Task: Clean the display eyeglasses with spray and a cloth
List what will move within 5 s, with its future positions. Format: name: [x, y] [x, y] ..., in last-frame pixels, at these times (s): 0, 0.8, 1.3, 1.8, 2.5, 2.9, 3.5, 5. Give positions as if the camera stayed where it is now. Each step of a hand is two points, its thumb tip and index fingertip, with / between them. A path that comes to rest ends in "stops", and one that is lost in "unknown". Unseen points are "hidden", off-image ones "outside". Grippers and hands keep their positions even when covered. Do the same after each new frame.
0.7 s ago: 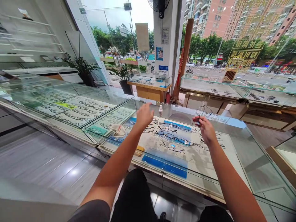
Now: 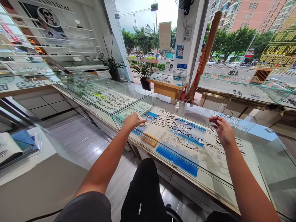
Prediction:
thin dark-rimmed eyeglasses: [221, 115] [221, 116] [220, 115] [214, 117] [208, 117] [208, 119] [208, 121] [205, 122]
beige cleaning cloth: [140, 121] [135, 114] [176, 105] [202, 113] [205, 115] [206, 115] [212, 117] [209, 118]
left hand: [145, 120]/[137, 117] [132, 108]/[130, 109] [171, 95]/[173, 97] [203, 105]/[197, 107] [204, 109]/[203, 114] [210, 114]/[205, 111] [212, 118]/[208, 117] [207, 112]/[204, 118]
right hand: [216, 120]/[214, 118] [216, 120]/[213, 118] [216, 120]/[213, 119] [214, 119]/[210, 121] [207, 121]/[203, 124] [208, 122]/[204, 125] [209, 123]/[204, 126] [207, 124]/[203, 128]

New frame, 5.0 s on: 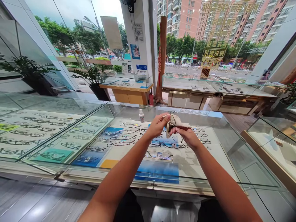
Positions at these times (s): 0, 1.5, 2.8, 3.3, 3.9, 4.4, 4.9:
thin dark-rimmed eyeglasses: [173, 126] [174, 128] [185, 117] [184, 119] [183, 119] [182, 119] [184, 117]
beige cleaning cloth: [175, 123] [174, 123] [178, 129] [180, 131] [180, 134] stops
left hand: [172, 116]/[172, 123] [171, 115]/[173, 122] [184, 129]/[185, 124] [182, 125]/[182, 128] [180, 122]/[182, 126] [181, 123]/[180, 127] [183, 128]/[182, 126]
right hand: [175, 128]/[173, 134] [175, 129]/[173, 134] [185, 120]/[182, 121] stops

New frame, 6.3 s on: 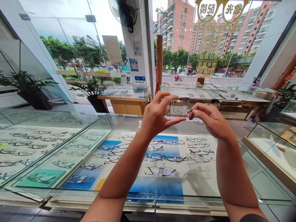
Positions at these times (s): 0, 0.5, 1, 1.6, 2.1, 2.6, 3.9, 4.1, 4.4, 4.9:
thin dark-rimmed eyeglasses: [187, 112] [190, 106] [182, 101] [183, 97] stops
beige cleaning cloth: [155, 107] [162, 110] [154, 108] [155, 106] [155, 106] [157, 107] stops
left hand: [186, 120]/[178, 97] [184, 112]/[173, 97] [178, 105]/[163, 94] [177, 103]/[163, 94] [177, 104]/[165, 95] stops
right hand: [193, 111]/[191, 118] [197, 111]/[200, 97] [191, 107]/[198, 93] [193, 106]/[202, 94] [195, 106]/[202, 95] stops

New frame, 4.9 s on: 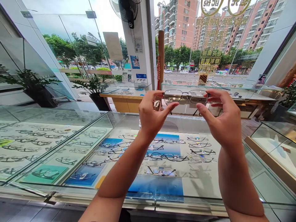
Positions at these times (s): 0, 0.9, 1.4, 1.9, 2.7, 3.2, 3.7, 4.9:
thin dark-rimmed eyeglasses: [185, 96] [183, 94] [182, 95] [181, 97] [181, 97] [182, 99] [181, 97] [185, 110]
beige cleaning cloth: [157, 105] [153, 105] [154, 105] [154, 111] [152, 108] [159, 108] [155, 109] [164, 109]
left hand: [178, 104]/[165, 95] [175, 102]/[159, 87] [174, 101]/[157, 89] [175, 106]/[155, 92] [172, 104]/[154, 91] [175, 102]/[163, 94] [175, 104]/[157, 91] [185, 113]/[177, 92]
right hand: [198, 105]/[204, 92] [195, 104]/[202, 92] [192, 104]/[199, 94] [204, 95]/[200, 95] [204, 98]/[203, 96] [202, 98]/[203, 99] [204, 96]/[205, 95] [188, 110]/[187, 110]

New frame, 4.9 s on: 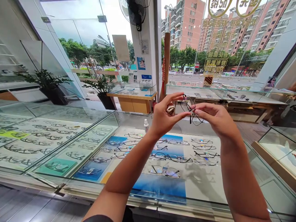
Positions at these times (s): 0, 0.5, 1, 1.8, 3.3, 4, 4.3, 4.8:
thin dark-rimmed eyeglasses: [191, 111] [191, 111] [186, 103] [184, 139] [183, 133] [186, 102] stops
left hand: [191, 114]/[184, 94] [190, 113]/[183, 93] [193, 110]/[189, 112] [180, 137]/[180, 139] [179, 134]/[179, 136] [186, 105]/[183, 107] stops
right hand: [194, 111]/[193, 111] [194, 112]/[193, 111] [190, 110]/[187, 111] [201, 107]/[207, 122] [202, 109]/[207, 123] [191, 110]/[192, 120] [188, 112]/[189, 113] [190, 111]/[191, 113]

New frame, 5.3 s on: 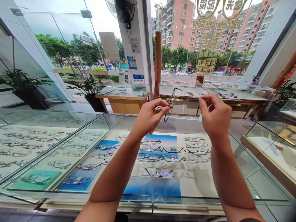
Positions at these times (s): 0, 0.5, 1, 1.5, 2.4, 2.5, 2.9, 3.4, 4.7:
thin dark-rimmed eyeglasses: [173, 103] [173, 102] [181, 106] [166, 95] [177, 106] [178, 107] [180, 106] [180, 107] [185, 106]
beige cleaning cloth: [158, 110] [159, 110] [165, 113] [152, 106] [164, 111] [163, 115] [158, 121] [153, 129] [153, 129]
small white spray bottle: [139, 127] [139, 127] [139, 127] [139, 127] [139, 127] [139, 127] [139, 127] [139, 129] [148, 101]
left hand: [171, 107]/[170, 110] [173, 106]/[173, 108] [180, 110]/[179, 111] [167, 97]/[165, 101] [174, 106]/[169, 106] [171, 110]/[167, 109] [158, 127]/[163, 121] [145, 125]/[140, 120] [157, 96]/[158, 95]
right hand: [202, 101]/[199, 101] [197, 101]/[195, 102] [184, 105]/[185, 108] [191, 108]/[198, 103] [175, 112]/[171, 110] [177, 111]/[173, 111] [178, 111]/[175, 112] [179, 112]/[176, 113] [183, 110]/[180, 111]

